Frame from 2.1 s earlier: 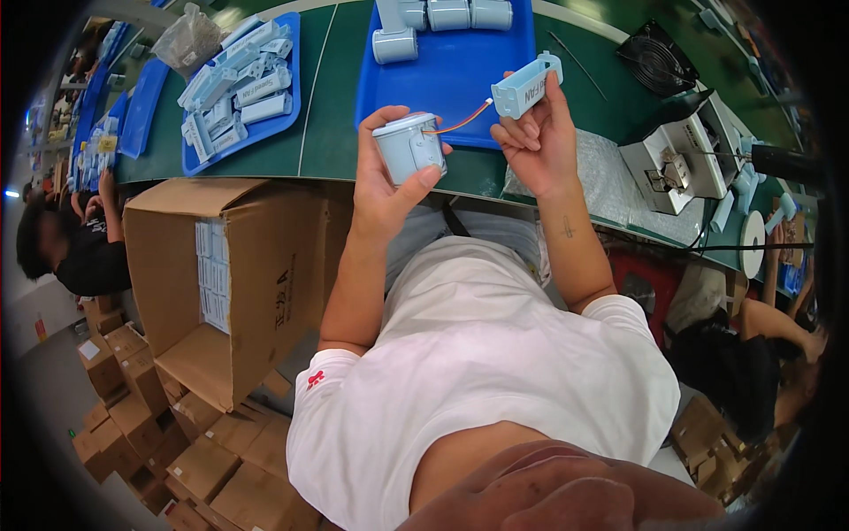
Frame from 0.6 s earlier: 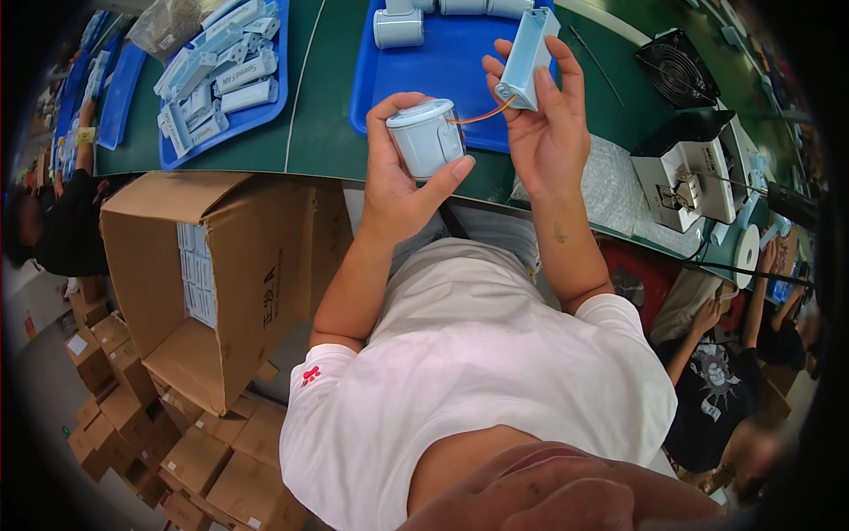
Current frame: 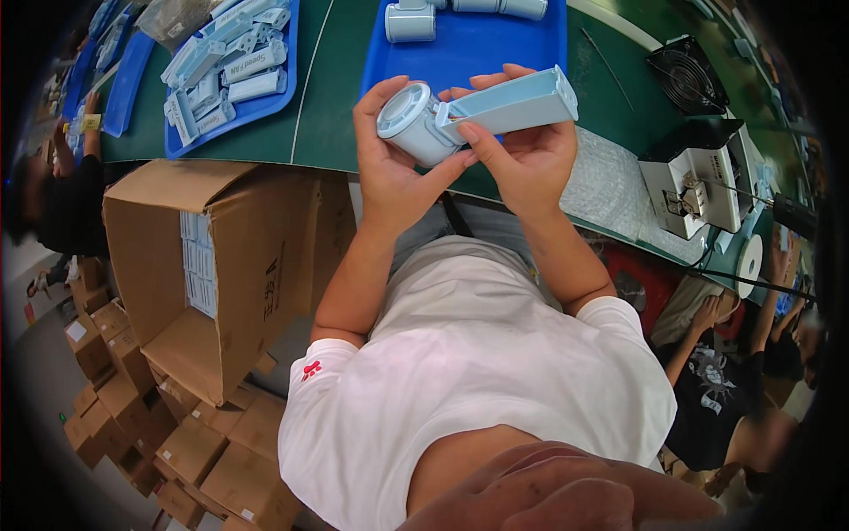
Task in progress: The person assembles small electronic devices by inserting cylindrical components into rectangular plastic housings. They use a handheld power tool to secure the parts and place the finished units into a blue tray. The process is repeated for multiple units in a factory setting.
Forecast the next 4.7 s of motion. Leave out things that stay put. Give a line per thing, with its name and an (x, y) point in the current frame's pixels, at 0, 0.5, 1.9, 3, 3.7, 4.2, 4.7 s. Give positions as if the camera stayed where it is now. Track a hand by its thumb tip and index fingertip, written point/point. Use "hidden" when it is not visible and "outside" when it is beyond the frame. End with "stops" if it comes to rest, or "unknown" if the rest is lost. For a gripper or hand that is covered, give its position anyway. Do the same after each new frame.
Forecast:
light blue cylindrical fan head: (417, 123) (419, 122) (432, 133) (471, 22) (461, 24) stops
light blue rectangular handle housing: (511, 104) (507, 106) (504, 123) outside outside stops
left hand: (475, 158)/(400, 79) (469, 154)/(409, 83) (471, 138)/(442, 86) (341, 98)/(325, 82) (290, 63)/(267, 50) stops
right hand: (456, 133)/(504, 67) (451, 138)/(490, 76) (452, 138)/(498, 95) outside (555, 0)/outside (704, 421)/(720, 435) (722, 409)/(724, 400)

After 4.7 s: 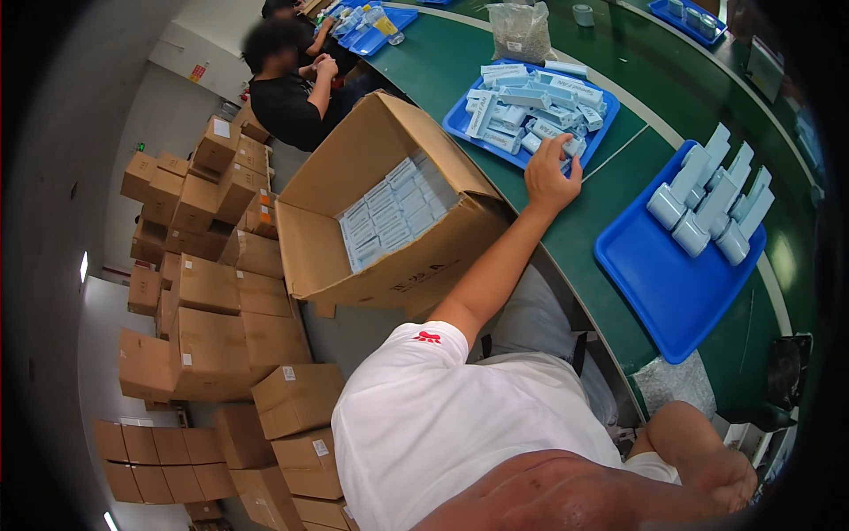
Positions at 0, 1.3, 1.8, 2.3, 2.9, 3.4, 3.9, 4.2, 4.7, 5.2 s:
light blue cylindrical fan head: (584, 15) (584, 15) (584, 15) (584, 15) (584, 15) (584, 15) (584, 15) (584, 15) (584, 15) (571, 30)
left hand: (574, 159)/(569, 137) (574, 159)/(570, 138) (572, 154)/(569, 149) (463, 499)/(517, 484) (493, 506)/(536, 487) (506, 499)/(533, 471) (582, 205)/(571, 198) (572, 209)/(568, 203) (574, 219)/(571, 217) (570, 228)/(568, 219)

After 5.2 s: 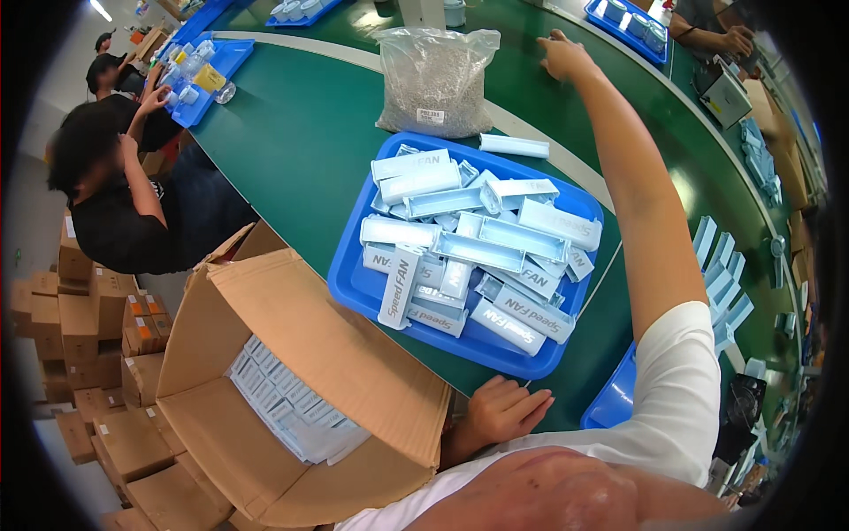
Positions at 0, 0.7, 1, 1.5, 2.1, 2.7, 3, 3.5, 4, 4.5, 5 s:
light blue cylindrical fan head: (567, 100) (580, 315) (489, 421) (511, 434) (637, 506) (624, 479) (618, 480) (629, 468) (649, 473) (641, 470) (668, 427)
light blue rectangular handle housing: (533, 312) (533, 312) (533, 312) (557, 312) (735, 402) (716, 484) (694, 500) (700, 490) (701, 479) (682, 490) (720, 406)
left hand: (546, 396)/(545, 393) (538, 412)/(511, 360) (510, 433)/(483, 381) (532, 444)/(505, 406) (633, 529)/(655, 463) (614, 495)/(658, 433) (608, 476)/(658, 450) (626, 479)/(651, 445) (652, 472)/(692, 477) (660, 468)/(683, 472) (645, 466)/(671, 413)
right hand: (550, 62)/(536, 37) (586, 318)/(544, 312) (544, 457)/(509, 474) (574, 333)/(577, 293) (742, 408)/(736, 373) (684, 499)/(717, 475) (651, 513)/(691, 501) (655, 507)/(697, 489) (656, 498)/(702, 480) (646, 495)/(692, 492) (698, 418)/(714, 391)

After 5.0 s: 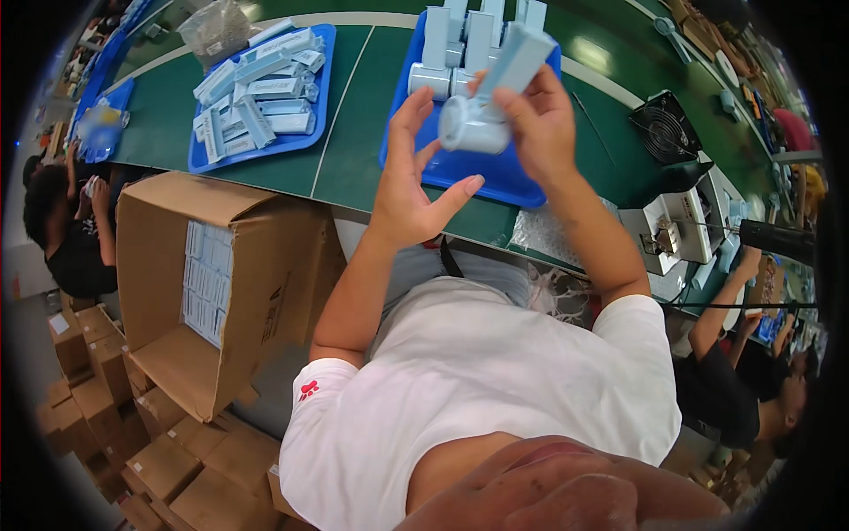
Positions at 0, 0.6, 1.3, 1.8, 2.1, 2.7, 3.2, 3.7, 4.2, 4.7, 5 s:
light blue cylindrical fan head: (474, 126) (522, 96) (514, 94) stops
light blue rectangular handle housing: (515, 66) (534, 53) hidden hidden hidden hidden (523, 52) (523, 52) (523, 52) hidden hidden
light blue cylindrical fan head: hidden hidden hidden hidden outside (249, 16) (375, 130) (438, 135) (433, 84) (437, 117) (413, 111)
light blue rectangular handle housing: hidden hidden (280, 119) (307, 137) (307, 140) (287, 134) (293, 119) (352, 52) (425, 14) (505, 28) (507, 19)
left hand: (473, 179)/(424, 92) (325, 146)/(309, 131) (298, 143)/(274, 142) (307, 165)/(293, 161) (306, 168)/(292, 164) (278, 159)/(261, 156) (273, 121)/(248, 116) (346, 50)/(317, 26) (466, 106)/(407, 38) (450, 132)/(440, 76) (421, 114)/(397, 67)
right hand: (496, 93)/(500, 64) (528, 69)/(541, 54) (322, 4)/outside outside outside (270, 23)/outside (391, 165)/(368, 94) (452, 180)/(423, 99) (444, 123)/(435, 48) (499, 17)/(528, 3) (540, 6)/outside

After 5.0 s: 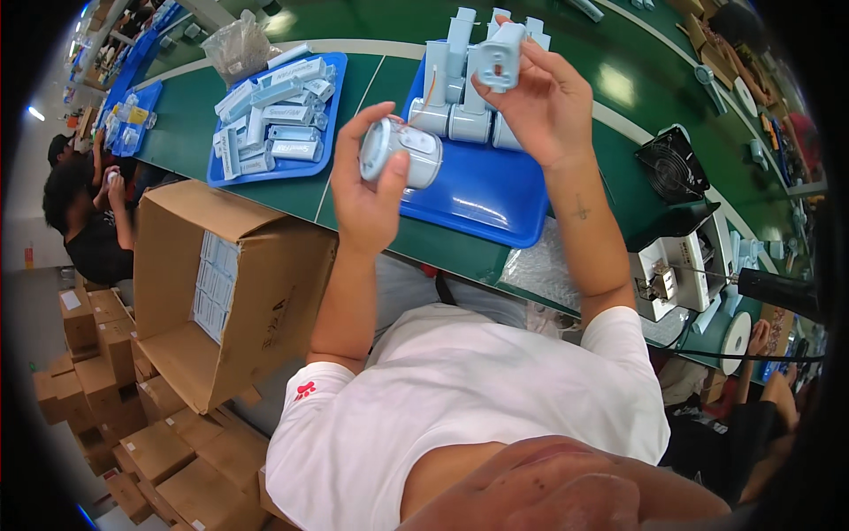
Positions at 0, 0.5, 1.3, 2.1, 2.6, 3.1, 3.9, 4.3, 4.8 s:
light blue cylindrical fan head: (401, 154) (430, 174) (441, 176) (439, 186) (439, 163) (437, 164) (478, 145) (431, 150) (437, 148)
light blue rectangular handle housing: (500, 57) (512, 62) (496, 111) (503, 152) (493, 166) (484, 178) (503, 87) (434, 108) (444, 101)
left hand: (407, 157)/(387, 110) (423, 170)/(425, 119) (409, 155)/(443, 125) (413, 181)/(441, 134) (462, 179)/(432, 116) (462, 180)/(437, 123) (454, 172)/(414, 117) (375, 176)/(365, 160) (374, 176)/(370, 167)
right hand: (532, 43)/(500, 20) (528, 43)/(517, 7) (527, 121)/(546, 63) (528, 174)/(572, 144) (502, 198)/(543, 196) (489, 220)/(515, 229) (486, 93)/(491, 33) (430, 118)/(420, 79) (441, 105)/(443, 58)

